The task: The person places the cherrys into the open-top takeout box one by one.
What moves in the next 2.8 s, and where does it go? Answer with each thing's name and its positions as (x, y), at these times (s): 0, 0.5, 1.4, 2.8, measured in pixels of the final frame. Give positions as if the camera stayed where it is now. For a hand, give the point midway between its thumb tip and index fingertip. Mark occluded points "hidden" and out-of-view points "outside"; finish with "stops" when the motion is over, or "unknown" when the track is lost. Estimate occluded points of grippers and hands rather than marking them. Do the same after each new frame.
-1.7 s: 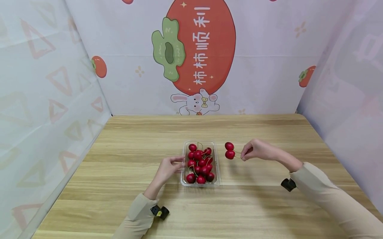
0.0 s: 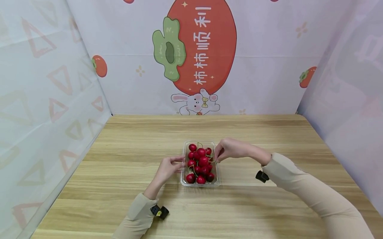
pair of red cherries with joined stems: (202, 157) (198, 160) (195, 165) hidden
right hand: (217, 163) (211, 166) (208, 170) unknown

